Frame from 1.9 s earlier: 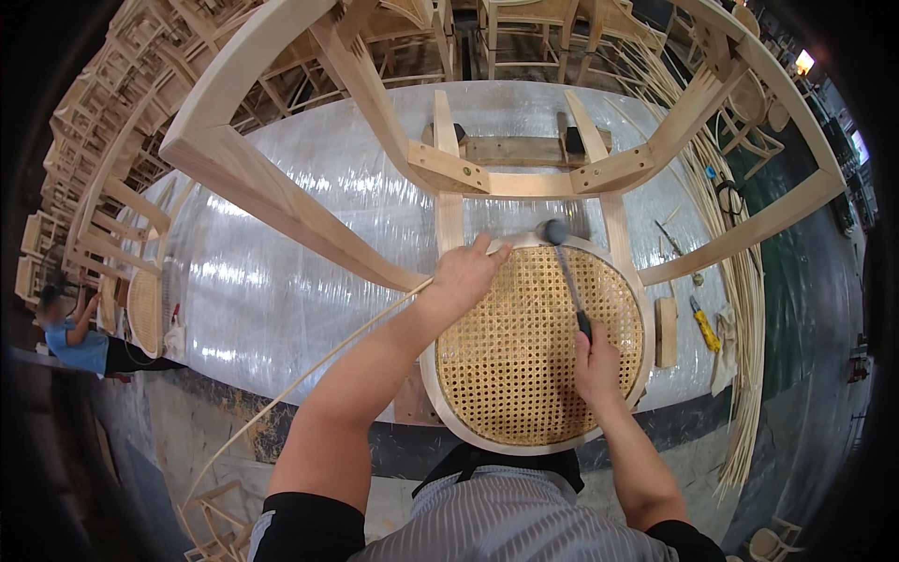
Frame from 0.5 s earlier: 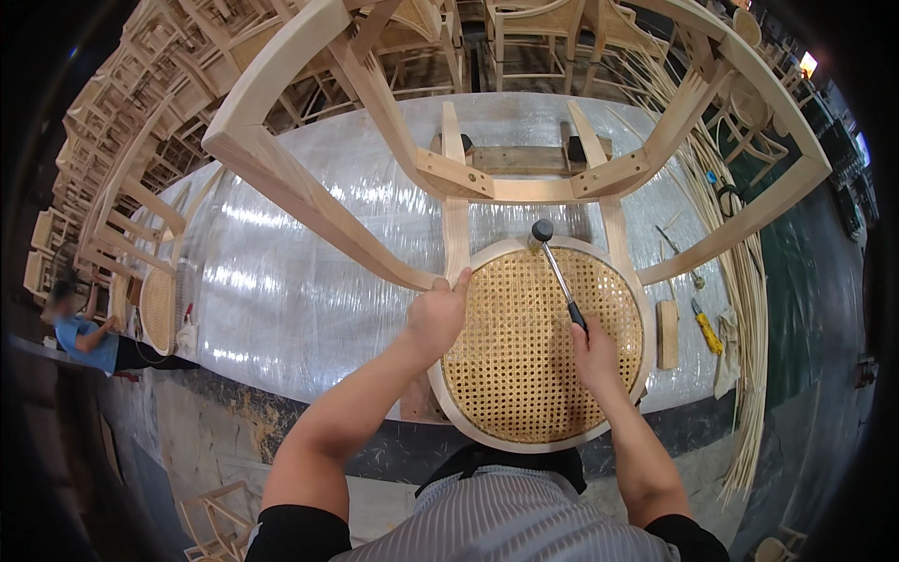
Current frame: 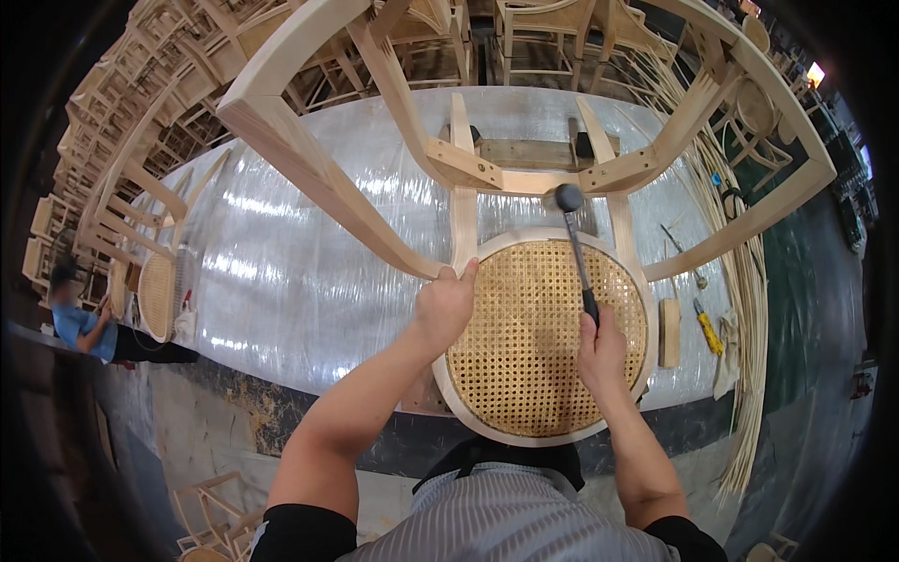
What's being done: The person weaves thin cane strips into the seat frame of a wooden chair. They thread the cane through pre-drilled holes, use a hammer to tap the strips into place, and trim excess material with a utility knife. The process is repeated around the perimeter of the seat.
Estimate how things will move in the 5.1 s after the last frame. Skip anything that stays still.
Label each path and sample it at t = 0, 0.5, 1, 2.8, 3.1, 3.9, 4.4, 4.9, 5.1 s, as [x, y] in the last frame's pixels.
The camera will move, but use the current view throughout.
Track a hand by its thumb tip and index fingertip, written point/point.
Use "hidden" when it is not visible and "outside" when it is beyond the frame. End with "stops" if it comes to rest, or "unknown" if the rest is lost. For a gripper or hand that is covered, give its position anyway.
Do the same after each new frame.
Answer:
rubber mallet: [577, 253] [587, 263] [575, 256] [569, 260] [559, 268] [540, 269] [593, 238] [577, 267] [551, 256]
left hand: [462, 290]/[474, 259] [464, 285]/[482, 254] [465, 284]/[483, 250] [473, 282]/[494, 249] [470, 285]/[490, 254] [465, 291]/[484, 256] [452, 315]/[466, 275] stops
right hand: [586, 316]/[591, 311] [586, 317]/[592, 313] [589, 312]/[596, 314] [583, 310]/[590, 312] [578, 312]/[585, 314] [565, 318]/[578, 320] [580, 306]/[580, 306] [570, 319]/[576, 320] [574, 314]/[577, 316]

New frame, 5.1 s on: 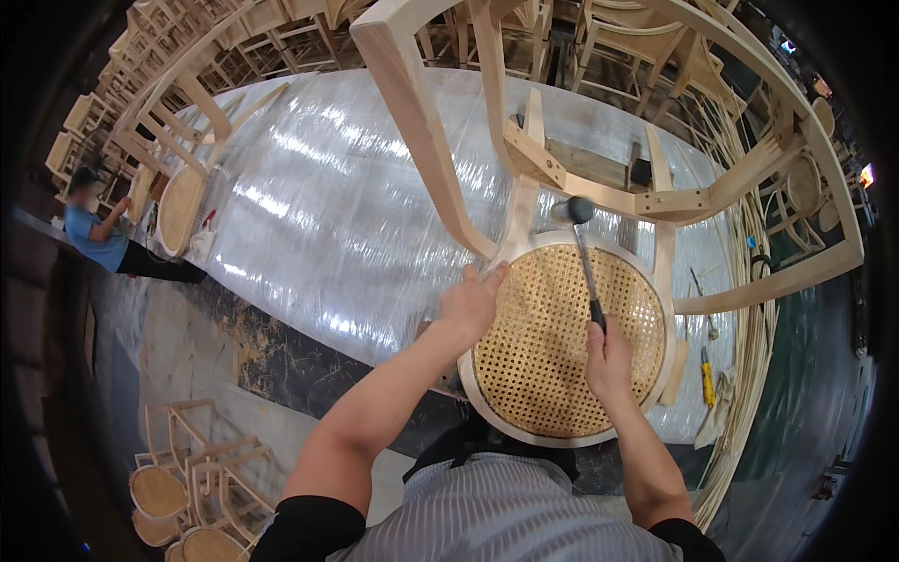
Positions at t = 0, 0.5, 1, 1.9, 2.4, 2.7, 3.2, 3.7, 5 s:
rubber mallet: [587, 266] [609, 268] [560, 289] [599, 275] [559, 297] [580, 297] [553, 300] [556, 289] [556, 310]
left hand: [481, 297]/[505, 263] [485, 303]/[503, 268] [487, 308]/[502, 270] [474, 342]/[484, 298] [481, 342]/[491, 298] [481, 342]/[491, 297] [481, 344]/[490, 298] [483, 351]/[485, 303] [482, 353]/[489, 305]
right hand: [594, 326]/[596, 329] [598, 324]/[600, 324] [587, 332]/[593, 331] [597, 325]/[598, 321] [587, 340]/[593, 338] [586, 344]/[589, 338] [581, 345]/[586, 339] stops

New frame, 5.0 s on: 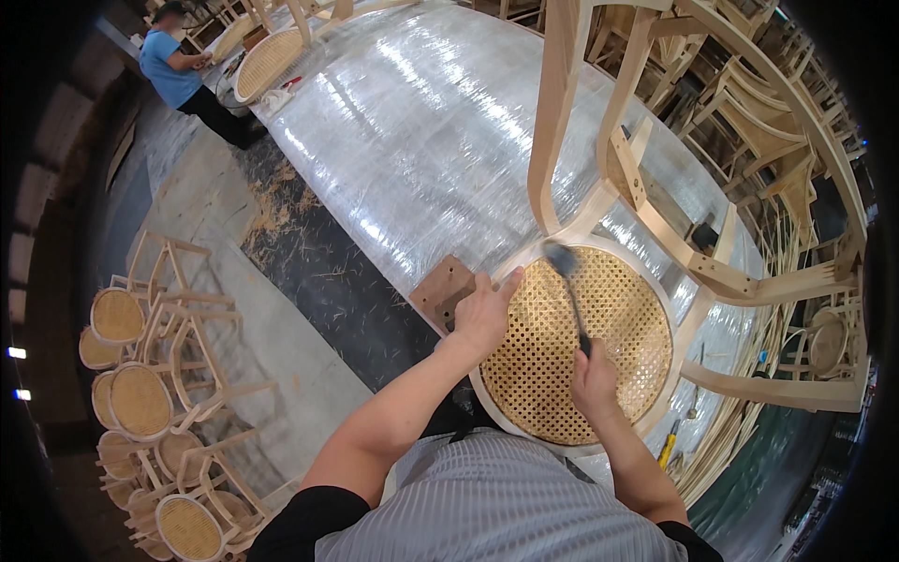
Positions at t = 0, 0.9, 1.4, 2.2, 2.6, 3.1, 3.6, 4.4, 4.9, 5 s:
rubber mallet: [575, 302] [572, 286] [594, 308] [594, 297] [594, 293] [592, 283] [607, 268] [668, 262] [679, 176] [664, 180]
left hand: [489, 310]/[516, 269] [475, 327]/[496, 288] [477, 325]/[499, 288] [476, 333]/[491, 299] [475, 332]/[491, 298] [475, 334]/[493, 297] [472, 331]/[490, 296] [466, 324]/[474, 289] [513, 235]/[507, 242] [519, 240]/[511, 254]
right hand: [579, 350]/[586, 344] [584, 345]/[587, 344] [578, 354]/[581, 352] [591, 339]/[594, 340] [596, 336]/[600, 333] [602, 333]/[608, 336] [605, 327]/[609, 326] [637, 309]/[641, 326] [665, 211]/[671, 221] [660, 217]/[666, 224]

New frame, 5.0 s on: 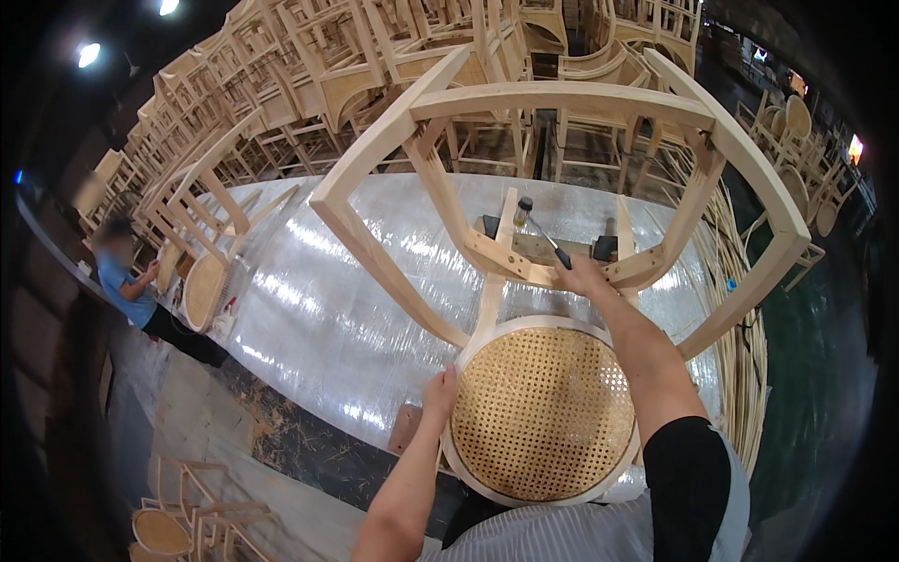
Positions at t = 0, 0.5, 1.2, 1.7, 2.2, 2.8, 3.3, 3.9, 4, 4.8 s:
rubber mallet: [542, 233] [531, 239] [545, 231] [515, 379] [500, 401] [497, 376] [493, 404] [562, 352] [567, 348] [577, 520]
long thin cane strip: [431, 481] [430, 495] [428, 517] hidden hidden hidden hidden outside [331, 559] [582, 415]
left hand: [454, 361]/[458, 374] [444, 368]/[447, 379] [441, 450]/[431, 436] [463, 472]/[449, 444] [465, 466]/[450, 437] [463, 467]/[449, 441] [463, 470]/[451, 443] outside/[414, 546] [403, 551]/[404, 544] [532, 463]/[531, 459]
right hand: [557, 266]/[568, 265] [545, 272]/[554, 267] [554, 274]/[565, 267] [546, 408]/[549, 406] [529, 419]/[537, 412] [528, 412]/[533, 407] [534, 414]/[542, 407] [582, 400]/[581, 404] [583, 397]/[581, 400] [535, 538]/[530, 539]

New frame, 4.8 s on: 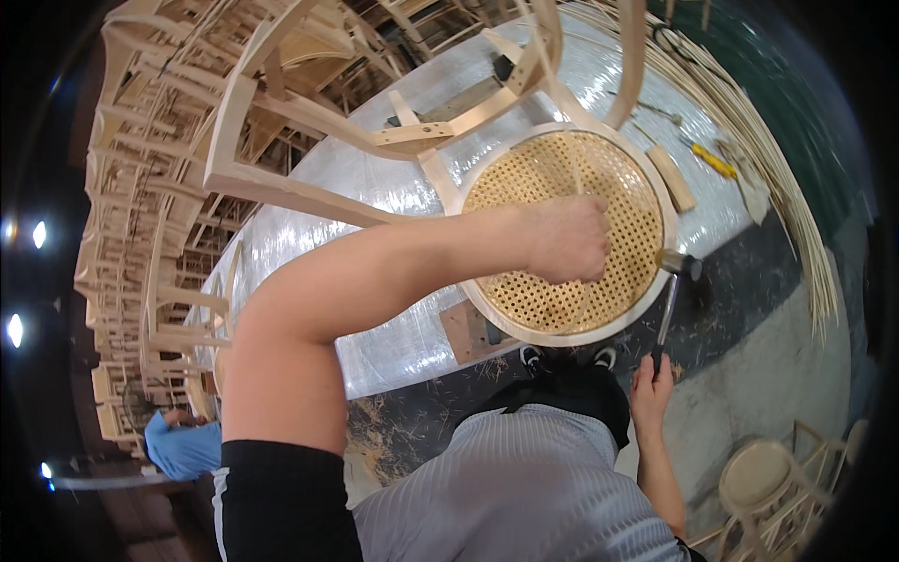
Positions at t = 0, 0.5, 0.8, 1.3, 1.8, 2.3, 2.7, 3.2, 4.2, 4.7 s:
rubber mallet: [669, 309] [632, 405] [523, 374] [499, 337] [505, 339] [519, 342] [522, 346] [537, 358] [558, 375] [558, 392]
long thin cane strip: [579, 190] [620, 218] [631, 230] [677, 294] [669, 283] [665, 278] [661, 277] [664, 282] [658, 271] [656, 260]
left hand: [573, 269]/[571, 267] [585, 308]/[591, 290] [590, 313]/[594, 288] [613, 336]/[613, 328] [611, 333]/[612, 325] [610, 332]/[612, 324] [614, 331]/[611, 323] [615, 332]/[612, 324] [612, 326]/[618, 317] [596, 323]/[619, 312]
right hand: [645, 355]/[641, 359] [610, 439]/[609, 441] [531, 423]/[539, 408] [499, 367]/[511, 349] [503, 379]/[517, 360] [514, 389]/[527, 370] [517, 396]/[531, 378] [529, 405]/[542, 391] [542, 418]/[555, 405] [541, 420]/[557, 407]

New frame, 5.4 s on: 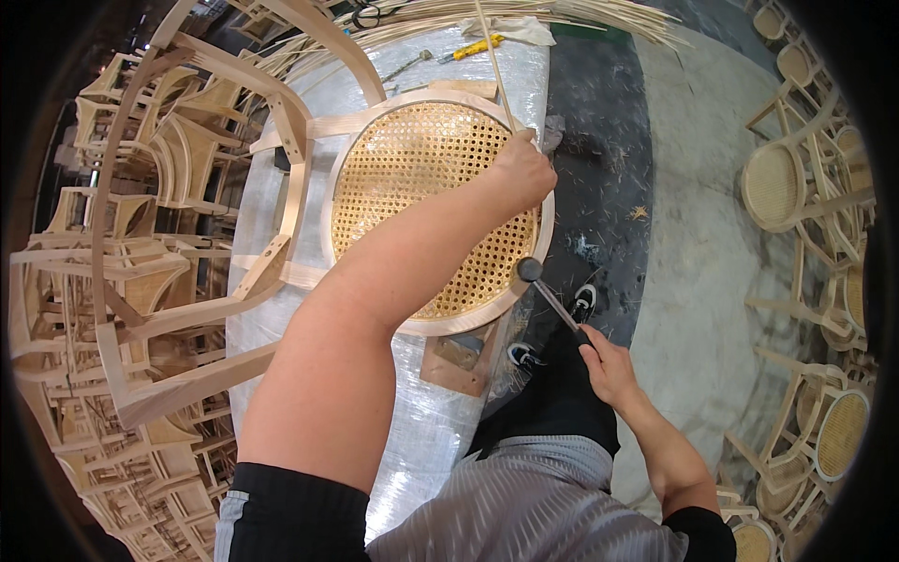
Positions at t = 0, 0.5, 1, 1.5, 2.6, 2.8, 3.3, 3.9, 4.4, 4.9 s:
rubber mallet: [553, 301] [576, 283] [574, 285] [572, 271] [572, 253] [574, 251] [582, 231] [584, 261] [585, 206] [574, 218]
long thin cane strip: [510, 119] [517, 122] [524, 120] [493, 93] [472, 76] [461, 74] [434, 69] [436, 70] [423, 70] [408, 65]
left hand: [533, 193]/[524, 188] [535, 207]/[532, 189] [543, 204]/[538, 185] [529, 174]/[519, 155] [530, 164]/[525, 141] [519, 148]/[505, 129] [520, 148]/[506, 123] [521, 152]/[507, 124] [520, 152]/[506, 121] [495, 127]/[489, 112]
right hand: [584, 346]/[584, 324] [594, 336]/[595, 313] [596, 327]/[597, 307] [597, 324]/[598, 302] [595, 300]/[597, 280] [596, 301]/[597, 282] [604, 287]/[606, 262] [605, 304]/[608, 281] [599, 261]/[601, 234] [592, 261]/[594, 240]

